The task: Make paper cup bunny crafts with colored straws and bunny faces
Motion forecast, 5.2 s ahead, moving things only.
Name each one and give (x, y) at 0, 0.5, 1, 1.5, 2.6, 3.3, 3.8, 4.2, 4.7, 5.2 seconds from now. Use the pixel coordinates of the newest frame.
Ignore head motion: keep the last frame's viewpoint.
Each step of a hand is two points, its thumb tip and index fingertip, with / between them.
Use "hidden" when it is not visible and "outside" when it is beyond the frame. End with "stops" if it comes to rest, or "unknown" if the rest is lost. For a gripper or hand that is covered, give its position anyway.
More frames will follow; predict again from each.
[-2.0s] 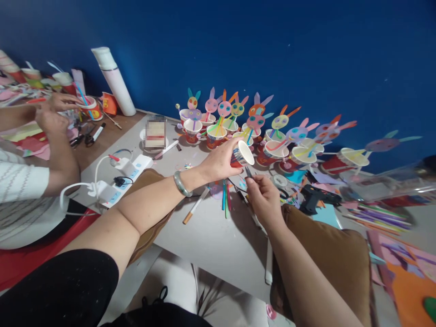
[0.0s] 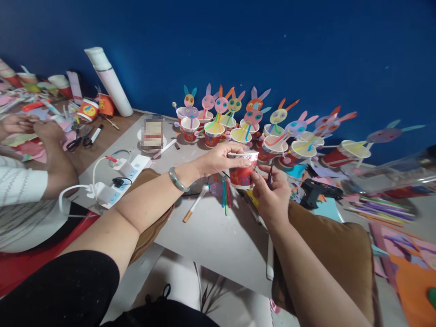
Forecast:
red paper cup: (242, 170) (247, 171) (246, 173) (244, 174) (242, 176) (235, 183) (237, 181) stops
small purple thread snips: (270, 175) (271, 175) (268, 177) (266, 177) (262, 178) (253, 192) (248, 195) stops
left hand: (252, 164)/(243, 166) (250, 165)/(248, 166) (248, 168)/(244, 166) (248, 169)/(242, 170) (243, 176)/(242, 177) (246, 173)/(243, 176) (243, 175)/(242, 179) (243, 175)/(241, 179) (247, 173)/(247, 178) (246, 175)/(245, 180)
right hand: (253, 172)/(260, 173) (244, 176)/(263, 185) (236, 179)/(255, 184) (235, 181)/(249, 179) (232, 182)/(248, 181) (249, 184)/(245, 177) (250, 186)/(241, 179) (248, 188)/(241, 178) (250, 188)/(246, 182) (251, 185)/(243, 179)

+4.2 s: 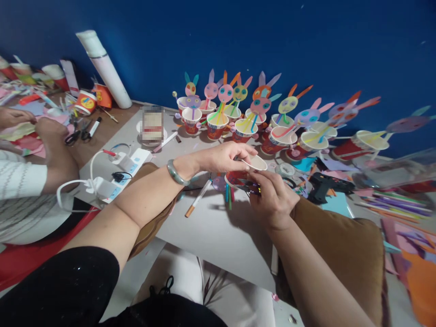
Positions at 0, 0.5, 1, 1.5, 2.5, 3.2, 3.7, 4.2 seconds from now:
small purple thread snips: (252, 188) (255, 187) (254, 191) (254, 187) (264, 177) (259, 173) stops
left hand: (249, 168)/(247, 173) (254, 166)/(253, 171) (252, 168)/(251, 173) (254, 168)/(252, 173) (247, 157)/(243, 162) (248, 160)/(244, 164) (248, 160)/(248, 164) (251, 161)/(252, 164)
right hand: (253, 181)/(246, 172) (255, 182)/(251, 175) (258, 179)/(249, 173) (258, 180)/(252, 174) (251, 175)/(262, 172) (253, 172)/(261, 177) stops

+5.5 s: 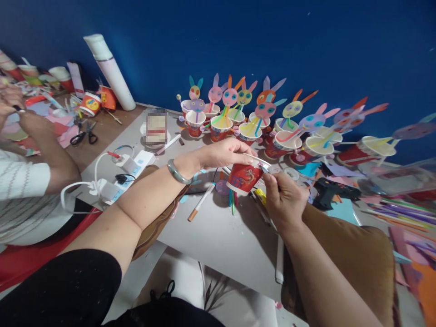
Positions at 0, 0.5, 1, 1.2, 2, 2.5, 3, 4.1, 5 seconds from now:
right hand: (264, 174)/(268, 189) (258, 175)/(266, 180) (256, 174)/(268, 180) (258, 174)/(270, 182) (261, 174)/(273, 183) (260, 174)/(271, 184) (261, 174)/(272, 186) (260, 174)/(273, 185) (255, 178)/(269, 187)

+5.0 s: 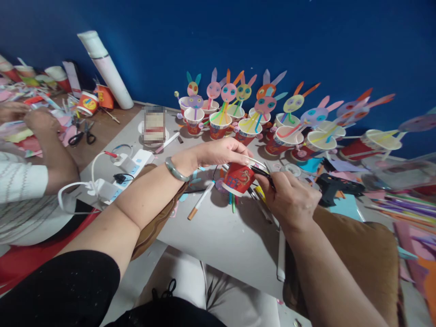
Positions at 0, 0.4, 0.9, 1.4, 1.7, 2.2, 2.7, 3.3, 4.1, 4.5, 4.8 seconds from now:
red paper cup: (242, 176) (240, 178) (236, 179) (244, 169) (247, 168) (245, 171) (243, 174) (244, 174) (246, 175) (248, 162) (249, 161)
left hand: (254, 166)/(251, 168) (250, 167)/(251, 168) (248, 168)/(252, 169) (259, 157)/(252, 159) (263, 155)/(250, 160) (259, 157)/(252, 161) (258, 162)/(252, 164) (258, 162)/(257, 162) (259, 160)/(256, 162) (256, 147)/(254, 150) (256, 148)/(253, 151)
right hand: (256, 175)/(270, 184) (254, 176)/(268, 184) (252, 178)/(267, 185) (258, 176)/(266, 182) (260, 172)/(268, 185) (259, 172)/(266, 182) (258, 174)/(266, 183) (259, 174)/(264, 184) (266, 172)/(270, 186) (270, 166)/(267, 188) (262, 165)/(256, 183)

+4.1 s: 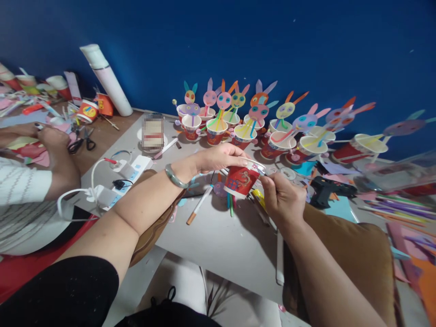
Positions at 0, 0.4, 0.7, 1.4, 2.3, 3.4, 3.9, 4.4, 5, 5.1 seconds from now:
red paper cup: (242, 179) (244, 167) (244, 165) (254, 157) (257, 153) (252, 162) (249, 162) (247, 165) (243, 169) (242, 169)
left hand: (253, 165)/(251, 167) (250, 152)/(249, 155) (250, 153)/(247, 156) (252, 156)/(250, 157) (254, 156)/(251, 157) (254, 156)/(254, 158) (249, 154)/(248, 158) (250, 156)/(245, 160) (248, 157)/(241, 161) (248, 157)/(238, 161)
right hand: (261, 176)/(266, 190) (264, 170)/(263, 191) (257, 169)/(252, 187) (267, 167)/(259, 186) (268, 167)/(261, 185) (263, 168)/(259, 186) (262, 169)/(258, 187) stops

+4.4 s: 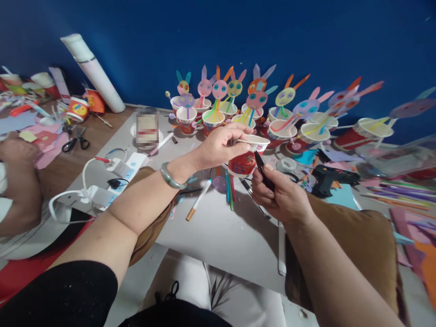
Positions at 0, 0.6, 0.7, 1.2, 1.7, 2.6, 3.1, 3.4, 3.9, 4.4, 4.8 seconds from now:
red paper cup: (246, 156) (242, 161) (240, 161) (237, 164) (233, 170) (229, 172) (228, 175) (227, 175) (227, 176) (227, 174) (241, 161)
small purple thread snips: (263, 170) (262, 170) (262, 171) (260, 173) (258, 177) (255, 179) (253, 181) (252, 181) (252, 180) (252, 179) (257, 165)
left hand: (248, 146)/(244, 152) (246, 148)/(239, 153) (246, 148)/(237, 153) (243, 152)/(237, 152) (240, 162)/(236, 160) (238, 166)/(235, 165) (236, 169)/(235, 168) (236, 170)/(236, 171) (235, 170)/(232, 169) (234, 169)/(232, 168) (253, 145)/(246, 152)
right hand: (260, 160)/(258, 179) (259, 162)/(260, 182) (259, 162)/(260, 182) (256, 165)/(258, 186) (254, 170)/(259, 190) (252, 173)/(259, 192) (251, 176)/(257, 195) (250, 178)/(257, 196) (248, 177)/(260, 195) (247, 176)/(261, 192) (253, 166)/(259, 182)

